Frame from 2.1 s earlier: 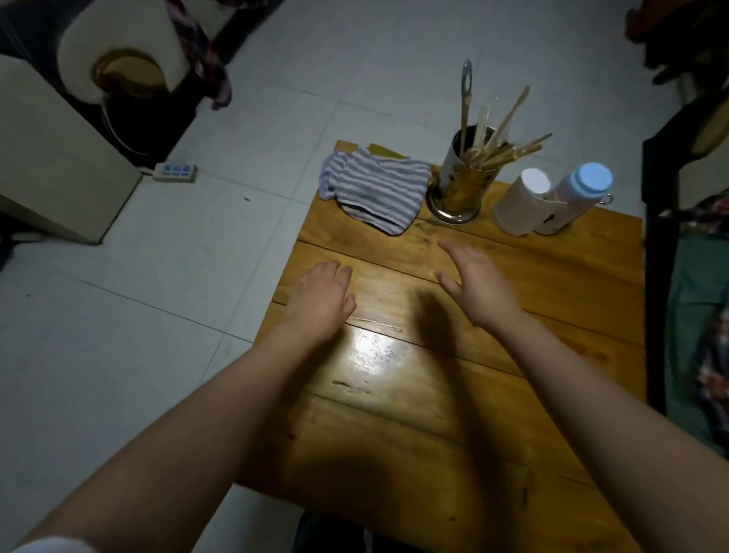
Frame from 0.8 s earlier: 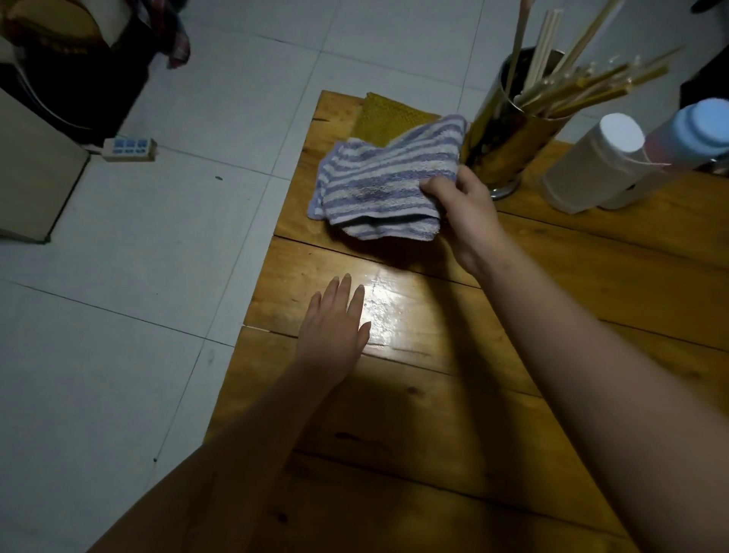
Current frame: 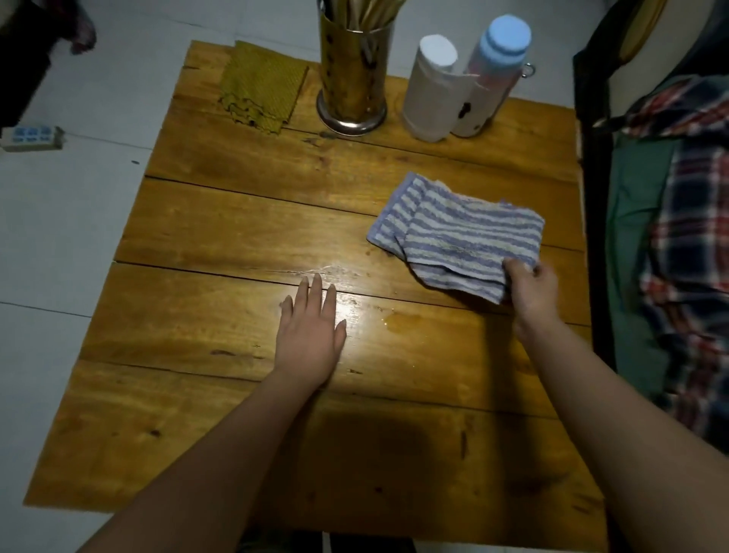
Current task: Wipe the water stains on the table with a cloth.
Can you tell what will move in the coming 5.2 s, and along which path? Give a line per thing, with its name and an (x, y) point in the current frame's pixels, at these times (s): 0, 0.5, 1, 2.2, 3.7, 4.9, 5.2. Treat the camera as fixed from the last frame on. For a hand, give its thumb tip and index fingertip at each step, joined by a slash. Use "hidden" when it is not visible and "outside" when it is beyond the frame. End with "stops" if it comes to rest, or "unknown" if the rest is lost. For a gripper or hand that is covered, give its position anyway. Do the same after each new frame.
purple and white striped cloth: (459, 238) (459, 244) (460, 250) (462, 319) (424, 332) (359, 333) (351, 326)
left hand: (344, 314)/(330, 277) (345, 316)/(329, 284) (344, 317)/(328, 285) (303, 351)/(303, 311) (300, 355)/(300, 314) (283, 361)/(279, 318) (278, 359)/(274, 319)
right hand: (506, 257)/(513, 256) (451, 252)/(463, 213) (443, 273)/(449, 236) (466, 336)/(474, 318) (427, 351)/(440, 311) (354, 341)/(369, 315) (362, 342)/(377, 299)

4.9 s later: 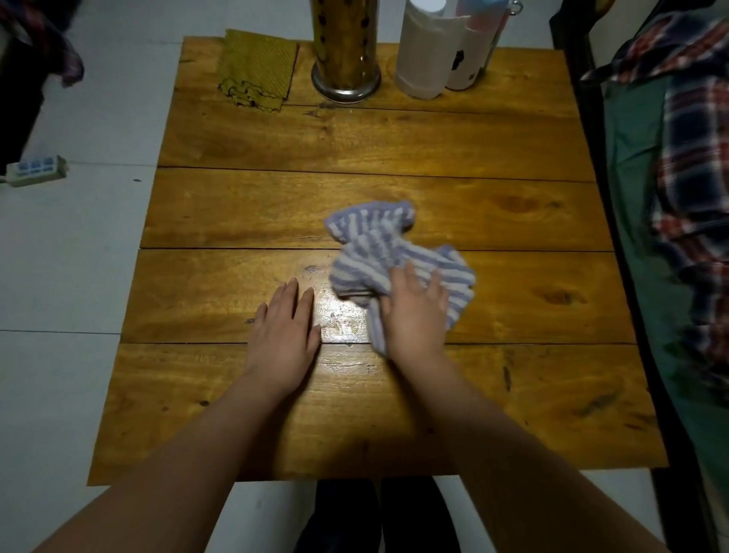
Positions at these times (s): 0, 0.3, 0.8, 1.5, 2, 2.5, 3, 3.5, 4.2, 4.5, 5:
purple and white striped cloth: (393, 268) (383, 264) (475, 239) (481, 249) (365, 298) (408, 299) (422, 309) (425, 303) (321, 180) (261, 115) (252, 92)
left hand: (318, 321)/(307, 281) (313, 319)/(303, 283) (311, 304)/(302, 268) (320, 300)/(306, 262) (289, 316)/(273, 284) (305, 310)/(289, 281) (377, 277)/(341, 271) (382, 280)/(365, 277) (268, 161)/(261, 162) (209, 91)/(205, 96) (205, 62)/(201, 67)
right hand: (384, 291)/(395, 266) (392, 293)/(401, 249) (474, 258)/(489, 242) (497, 287)/(500, 244) (368, 336)/(359, 292) (418, 328)/(423, 289) (489, 310)/(511, 292) (477, 285)/(490, 255) (369, 149)/(368, 128) (308, 87)/(300, 79) (294, 77)/(293, 60)

